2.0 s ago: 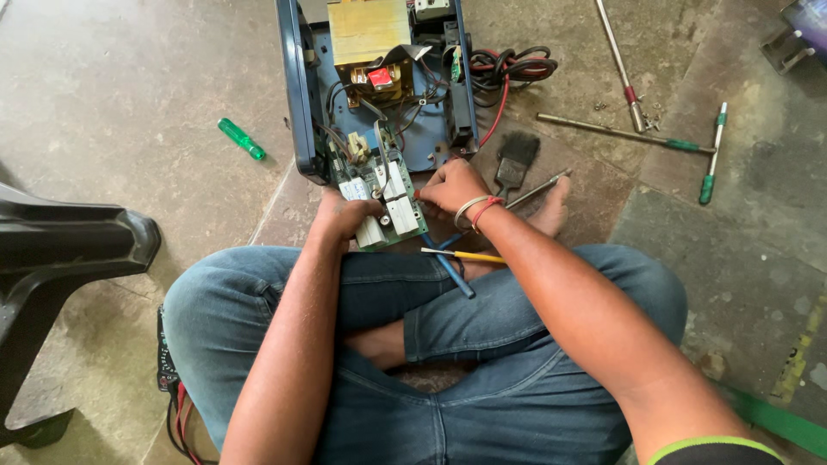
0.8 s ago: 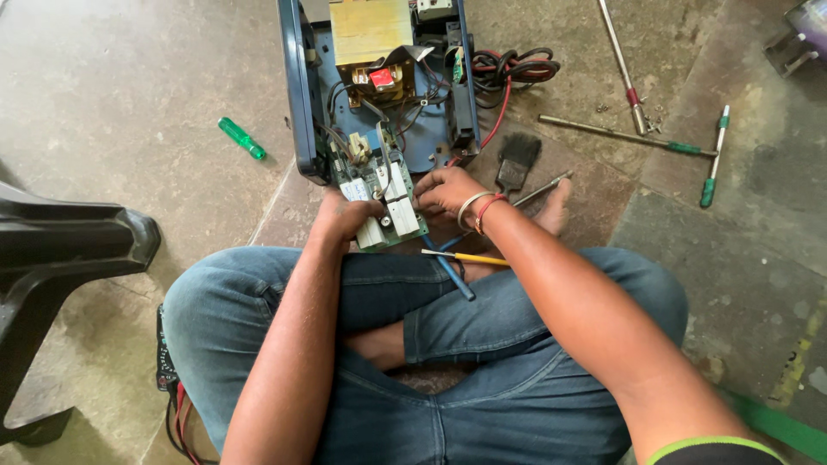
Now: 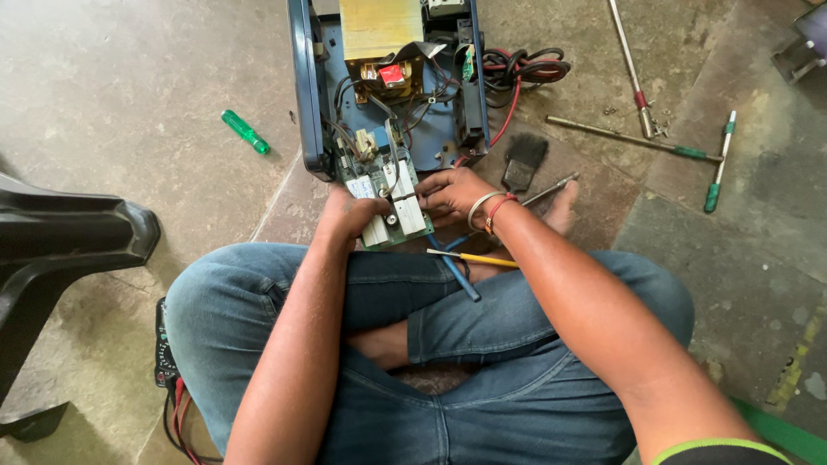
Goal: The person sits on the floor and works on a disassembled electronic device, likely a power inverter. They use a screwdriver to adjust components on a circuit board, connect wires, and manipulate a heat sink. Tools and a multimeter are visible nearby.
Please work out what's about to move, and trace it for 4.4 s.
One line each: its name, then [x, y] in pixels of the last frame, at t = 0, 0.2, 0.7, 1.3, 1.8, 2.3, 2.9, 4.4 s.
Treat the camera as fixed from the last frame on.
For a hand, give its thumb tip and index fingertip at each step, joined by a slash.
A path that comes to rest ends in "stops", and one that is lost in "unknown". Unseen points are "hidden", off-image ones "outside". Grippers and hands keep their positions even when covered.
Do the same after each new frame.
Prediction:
right hand: [422, 201]/[415, 194] [423, 202]/[416, 193] [422, 202]/[423, 196] [421, 198]/[420, 199] [421, 197]/[423, 201] [419, 200]/[419, 207] [421, 203]/[426, 211] [426, 197]/[429, 209]

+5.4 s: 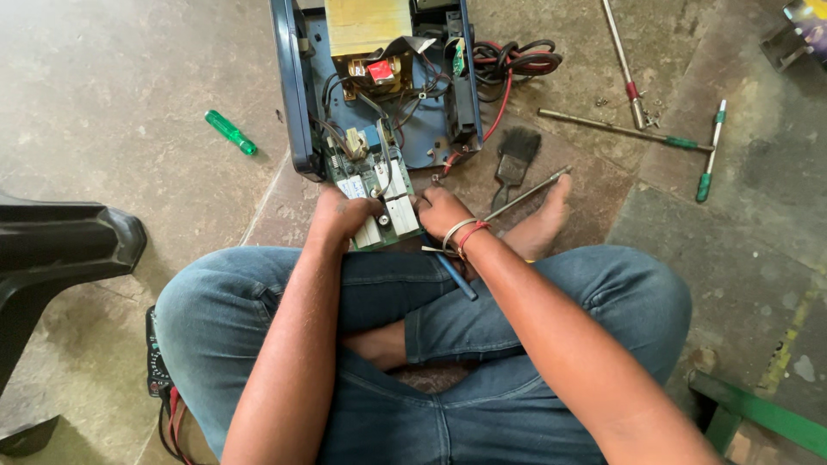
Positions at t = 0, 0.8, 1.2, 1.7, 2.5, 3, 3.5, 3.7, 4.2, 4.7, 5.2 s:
right hand: [411, 198]/[424, 206] [413, 194]/[416, 206] [411, 192]/[417, 203] [409, 202]/[418, 211] [411, 195]/[402, 204] [405, 203]/[417, 210] [403, 203]/[411, 203] [408, 205]/[413, 207] [409, 201]/[408, 195] [455, 237]/[458, 223] [462, 240]/[475, 226]

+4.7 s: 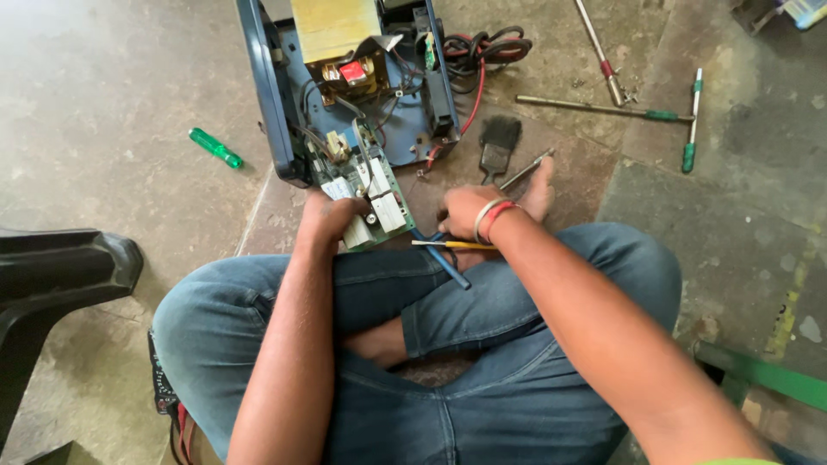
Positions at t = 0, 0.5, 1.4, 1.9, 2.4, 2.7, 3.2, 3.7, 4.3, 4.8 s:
green circuit board with heat sinks: [360, 192] [361, 191] [357, 192] [359, 189] [357, 188] [364, 183] [361, 184] [374, 179] [377, 175] [358, 186]
long yellow screwdriver: [479, 245] [479, 245] [517, 187] [495, 196] [484, 204] [493, 208] [496, 207] [515, 199] [517, 203] [559, 159]
left hand: [365, 208]/[357, 189] [363, 207]/[358, 190] [360, 208]/[353, 190] [357, 205]/[354, 188] [356, 202]/[355, 188] [359, 199]/[357, 185] [361, 201]/[356, 184] [386, 194]/[368, 191] [383, 184]/[342, 199] [390, 206]/[324, 195]
right hand: [445, 230]/[448, 216] [452, 231]/[464, 218] [462, 185]/[453, 176] [454, 195]/[444, 183] [449, 200]/[443, 187] [453, 194]/[449, 184] [454, 194]/[451, 186] [491, 196]/[490, 184] [498, 194]/[502, 179] [541, 157]/[536, 144]

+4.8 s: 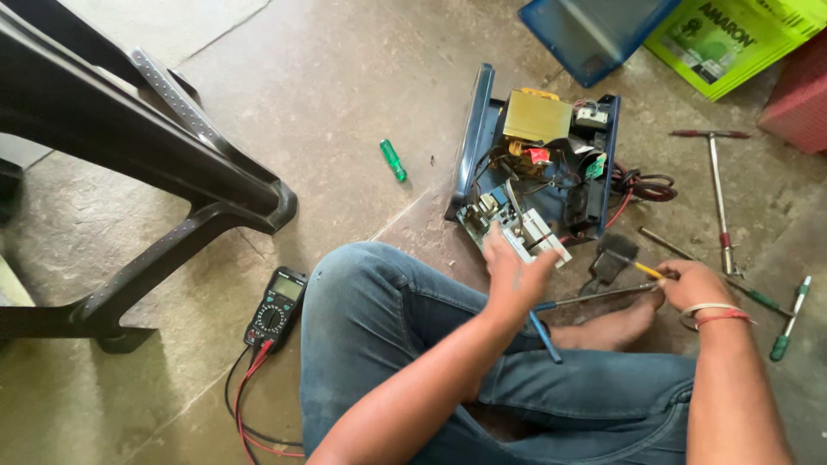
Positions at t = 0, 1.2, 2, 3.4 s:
green circuit board with heat sinks: [513, 230] [553, 242] [553, 242] [543, 217]
long yellow screwdriver: [691, 288] [648, 300] [650, 283] [656, 256]
left hand: [556, 255]/[493, 224] [499, 197]/[490, 169] [480, 235]/[468, 215] [524, 252]/[533, 253]
right hand: [655, 283]/[653, 270] [616, 290]/[620, 286] [634, 281]/[627, 280] [549, 257]/[575, 196]

